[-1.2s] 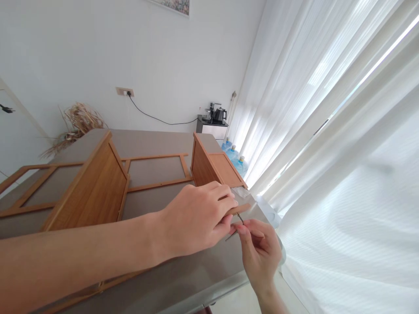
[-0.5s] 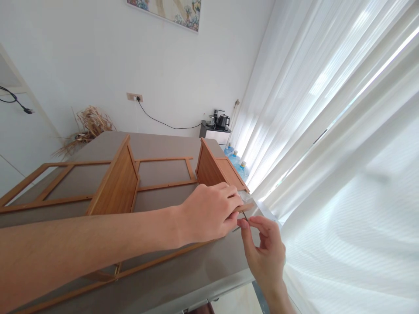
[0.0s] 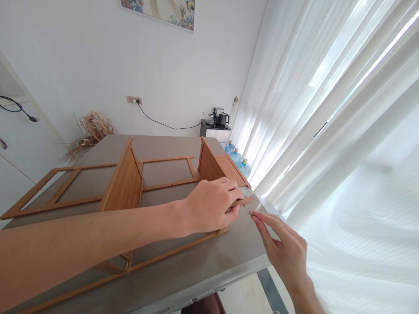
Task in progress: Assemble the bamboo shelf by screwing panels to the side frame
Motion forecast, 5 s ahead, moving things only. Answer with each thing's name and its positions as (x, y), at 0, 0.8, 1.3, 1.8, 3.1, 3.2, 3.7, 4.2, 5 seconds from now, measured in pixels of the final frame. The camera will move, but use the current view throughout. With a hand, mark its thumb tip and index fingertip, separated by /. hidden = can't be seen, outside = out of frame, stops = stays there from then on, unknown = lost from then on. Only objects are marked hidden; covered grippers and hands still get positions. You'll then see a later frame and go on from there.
right hand: (257, 223)/(253, 216) (261, 216)/(258, 220) (256, 218)/(252, 222) (258, 217)/(251, 220) (247, 219)/(237, 220) (247, 218)/(236, 220) (256, 223)/(253, 230) (254, 217)/(252, 225) (250, 218)/(237, 222)

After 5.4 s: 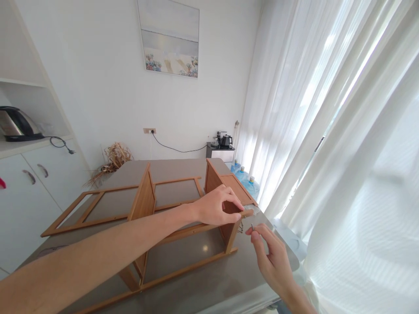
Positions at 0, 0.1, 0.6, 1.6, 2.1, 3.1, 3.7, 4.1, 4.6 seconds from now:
small metal hex key: (252, 229) (257, 227) (269, 220) (250, 219) (247, 219) (245, 223) (249, 224) (246, 219) (245, 219)
right hand: (254, 234)/(248, 238) (258, 234)/(253, 238) (266, 227)/(261, 224) (253, 226)/(255, 235) (251, 224)/(255, 233) (249, 227)/(240, 230) (252, 227)/(254, 236) (251, 223)/(254, 233) (250, 222)/(254, 232)

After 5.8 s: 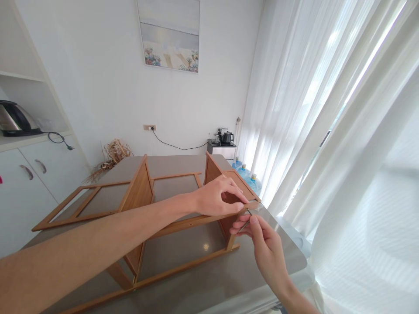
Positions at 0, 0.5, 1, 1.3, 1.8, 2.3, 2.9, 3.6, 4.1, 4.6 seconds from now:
small metal hex key: (246, 222) (245, 223) (252, 222) (253, 212) (252, 211) (254, 210) (252, 210) (246, 221) (249, 222) (251, 211)
right hand: (253, 218)/(240, 222) (254, 218)/(240, 220) (259, 227)/(249, 226) (262, 221)/(253, 218) (276, 220)/(254, 218) (271, 217)/(254, 219) (278, 217)/(254, 218) (250, 219)/(240, 221) (255, 230)/(247, 226) (267, 217)/(252, 216)

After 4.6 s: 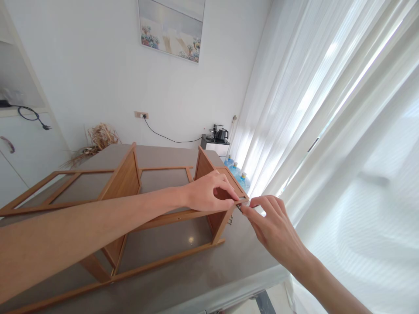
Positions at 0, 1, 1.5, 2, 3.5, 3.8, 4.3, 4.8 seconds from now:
small metal hex key: (240, 207) (239, 209) (239, 210) (234, 218) (241, 207) stops
right hand: (255, 214)/(241, 212) (250, 216)/(241, 214) (246, 219)/(239, 217) (238, 216)/(231, 219) (252, 215)/(241, 212) (256, 215)/(242, 213) (266, 217)/(242, 211) (261, 210)/(242, 209)

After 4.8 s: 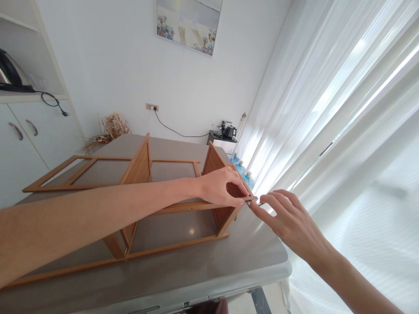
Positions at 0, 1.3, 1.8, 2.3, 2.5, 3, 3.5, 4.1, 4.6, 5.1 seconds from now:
small metal hex key: (254, 205) (242, 207) (241, 214) (247, 213) (254, 208) (252, 203) stops
right hand: (272, 208)/(252, 206) (251, 209)/(240, 210) (249, 209)/(239, 211) (252, 219)/(245, 214) (262, 219)/(253, 212) (263, 212)/(252, 208) (270, 211)/(253, 208) (272, 211)/(253, 208) (274, 208)/(252, 207) (270, 206)/(254, 211)

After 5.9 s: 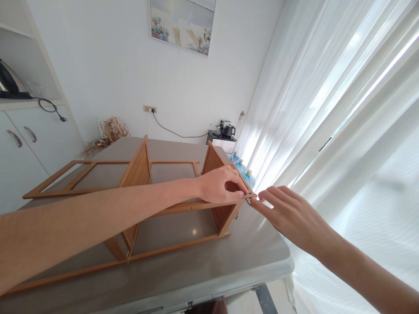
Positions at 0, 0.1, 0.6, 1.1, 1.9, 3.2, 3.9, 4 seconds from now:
left hand: (243, 196)/(249, 197) (243, 197)/(249, 197) (236, 191)/(248, 194) (239, 197)/(244, 198) (241, 192)/(241, 195) stops
right hand: (268, 204)/(253, 206) (268, 206)/(254, 206) (256, 210)/(252, 207) (252, 211)/(251, 213) (250, 209)/(250, 211) (253, 208)/(253, 213) stops

